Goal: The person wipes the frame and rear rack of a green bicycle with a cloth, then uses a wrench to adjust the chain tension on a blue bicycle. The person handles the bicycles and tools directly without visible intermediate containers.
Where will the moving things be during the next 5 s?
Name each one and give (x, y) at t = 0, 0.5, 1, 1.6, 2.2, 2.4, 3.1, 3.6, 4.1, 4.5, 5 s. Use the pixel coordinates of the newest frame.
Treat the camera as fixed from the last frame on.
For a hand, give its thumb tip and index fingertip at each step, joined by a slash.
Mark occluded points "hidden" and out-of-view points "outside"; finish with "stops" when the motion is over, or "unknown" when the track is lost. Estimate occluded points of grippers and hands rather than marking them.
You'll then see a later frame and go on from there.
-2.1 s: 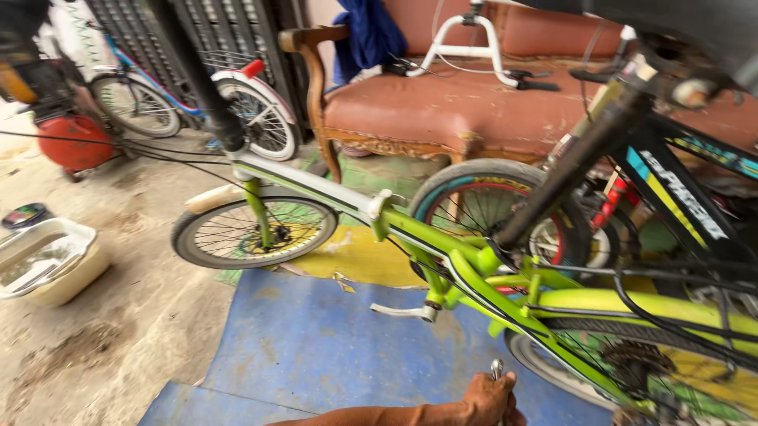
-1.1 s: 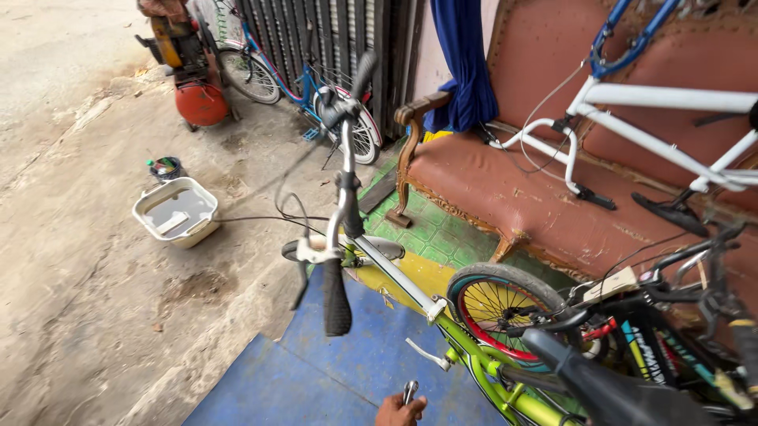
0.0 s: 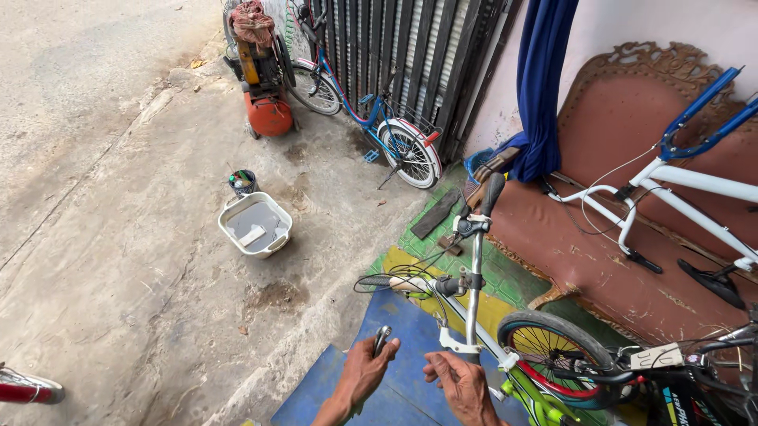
metal wrenches: (381, 341) (329, 256) (303, 199) (285, 129) (339, 94) (358, 84) (379, 80) (389, 87) stops
left hand: (397, 340)/(388, 360) (342, 253)/(333, 274) (317, 198)/(303, 213) (296, 132)/(280, 142) (348, 97)/(337, 107) (366, 84)/(357, 94) (388, 76)/(385, 87) (396, 82)/(397, 90) (400, 94)/(400, 95) stops
right hand: (436, 357)/(428, 359) (365, 258)/(360, 265) (342, 203)/(339, 214) (339, 175)/(336, 188) (375, 104)/(372, 117) (389, 76)/(386, 90) (397, 57)/(398, 67) (378, 78)/(382, 82) (387, 90)/(391, 93) (384, 88)/(389, 96) (383, 92)/(384, 94)

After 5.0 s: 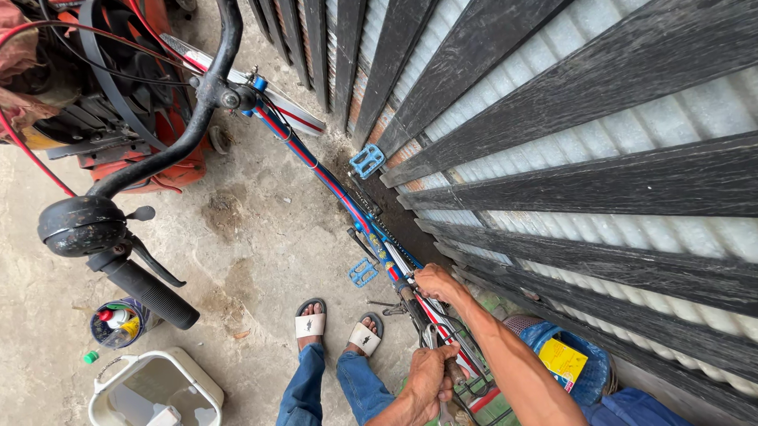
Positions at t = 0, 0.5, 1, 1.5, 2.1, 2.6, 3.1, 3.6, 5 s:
right hand: (407, 268)/(410, 285) (408, 266)/(419, 280) (402, 271)/(411, 290) (408, 267)/(418, 278) (412, 265)/(416, 273) (434, 290)/(434, 282) (438, 299)/(431, 287) (430, 295)/(439, 293) (426, 261)/(427, 272)

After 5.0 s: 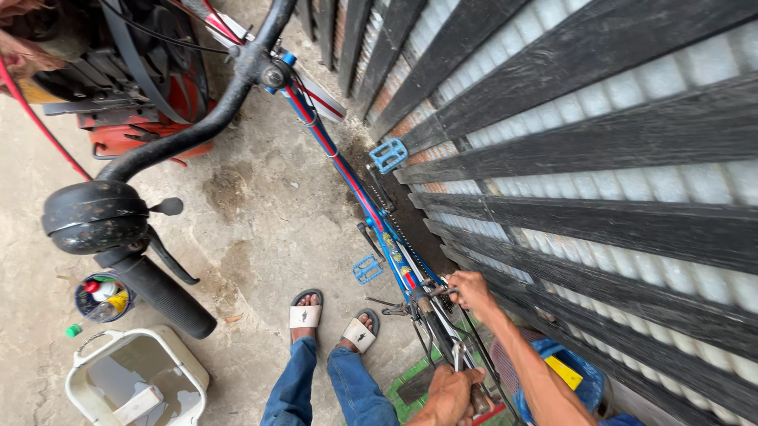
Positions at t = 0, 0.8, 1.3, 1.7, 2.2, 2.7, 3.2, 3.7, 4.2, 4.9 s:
metal wrenches: (458, 357) (458, 358) (457, 358) (419, 369) (430, 352) (424, 344) (427, 335) (418, 342) (438, 355) (443, 355)
blue bicycle with red stripe: (378, 222) (378, 227) (379, 225) (380, 231) (389, 240) (385, 240) (382, 240) stops
left hand: (478, 368)/(474, 385) (477, 369)/(473, 383) (478, 365)/(474, 392) (442, 357)/(444, 384) (449, 345)/(456, 362) (444, 334)/(449, 348) (451, 330)/(442, 346) (450, 339)/(443, 362) (467, 357)/(452, 376) (469, 358)/(452, 378)
right hand: (444, 270)/(443, 281) (434, 263)/(436, 300) (442, 251)/(437, 288) (473, 295)/(463, 295) (458, 398)/(474, 376) (437, 368)/(449, 350) (444, 374)/(457, 363) (454, 344)/(456, 357) (444, 279)/(437, 300) (418, 268)/(419, 273)

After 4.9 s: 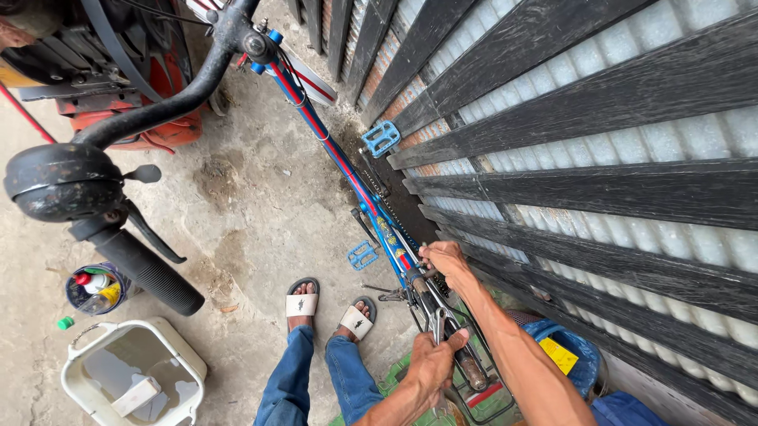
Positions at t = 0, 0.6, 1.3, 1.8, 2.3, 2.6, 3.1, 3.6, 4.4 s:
right hand: (413, 244)/(414, 250) (443, 279)/(438, 288) (449, 269)/(434, 289) (417, 231)/(415, 247) (433, 285)/(436, 296) (441, 271)/(435, 297) (441, 268)/(448, 292) (422, 249)/(420, 269) (406, 250)/(419, 250)

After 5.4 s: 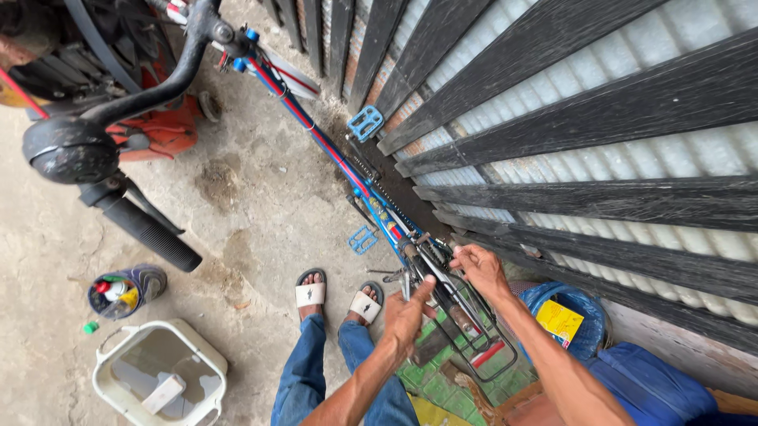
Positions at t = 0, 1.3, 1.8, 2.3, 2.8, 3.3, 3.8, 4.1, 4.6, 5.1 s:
metal wrenches: (406, 288) (200, 276) (302, 276) (419, 282) (417, 284) (417, 290) (416, 286) (420, 286) (420, 287) (433, 305)
blue bicycle with red stripe: (365, 193) (350, 198) (362, 200) (367, 196) stops
left hand: (429, 282)/(427, 301) (161, 238)/(206, 249) (323, 261)/(327, 272) (436, 273)/(442, 288) (433, 276)/(440, 292) (431, 282)/(438, 304) (436, 279)/(434, 305) (436, 279)/(436, 307) (438, 281)/(442, 306) (463, 305)/(448, 325)
right hand: (448, 249)/(445, 256) (419, 279)/(438, 286) (438, 290)/(444, 290) (441, 291)/(442, 286) (440, 295)/(441, 289) (446, 294)/(442, 293) (488, 305)/(481, 277) (480, 303)/(486, 274) (466, 277)/(459, 266) (429, 249)/(436, 263)

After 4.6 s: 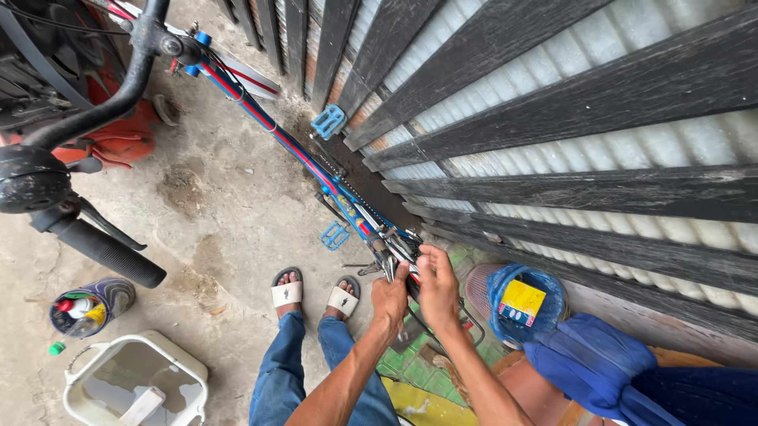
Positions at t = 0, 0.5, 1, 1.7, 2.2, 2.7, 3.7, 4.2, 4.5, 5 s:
metal wrenches: (388, 270) (400, 285) (404, 283) (405, 285) (406, 286) (405, 285) (407, 289) (369, 273) (372, 260) (375, 258)
left hand: (405, 263)/(410, 286) (427, 282)/(416, 303) (425, 282)/(418, 300) (425, 284)/(420, 299) (427, 286)/(419, 303) (425, 285)/(420, 300) (427, 287)/(422, 303) (376, 259)/(390, 279) (397, 248)/(394, 264) (402, 249)/(401, 261)
right hand: (429, 256)/(423, 246) (394, 233)/(403, 245) (379, 231)/(393, 244) (365, 213)/(374, 216) (405, 252)/(401, 247) (389, 214)/(378, 221) (394, 230)/(394, 233) (399, 277)/(395, 293) (396, 294)/(409, 296) (401, 298)/(409, 302)

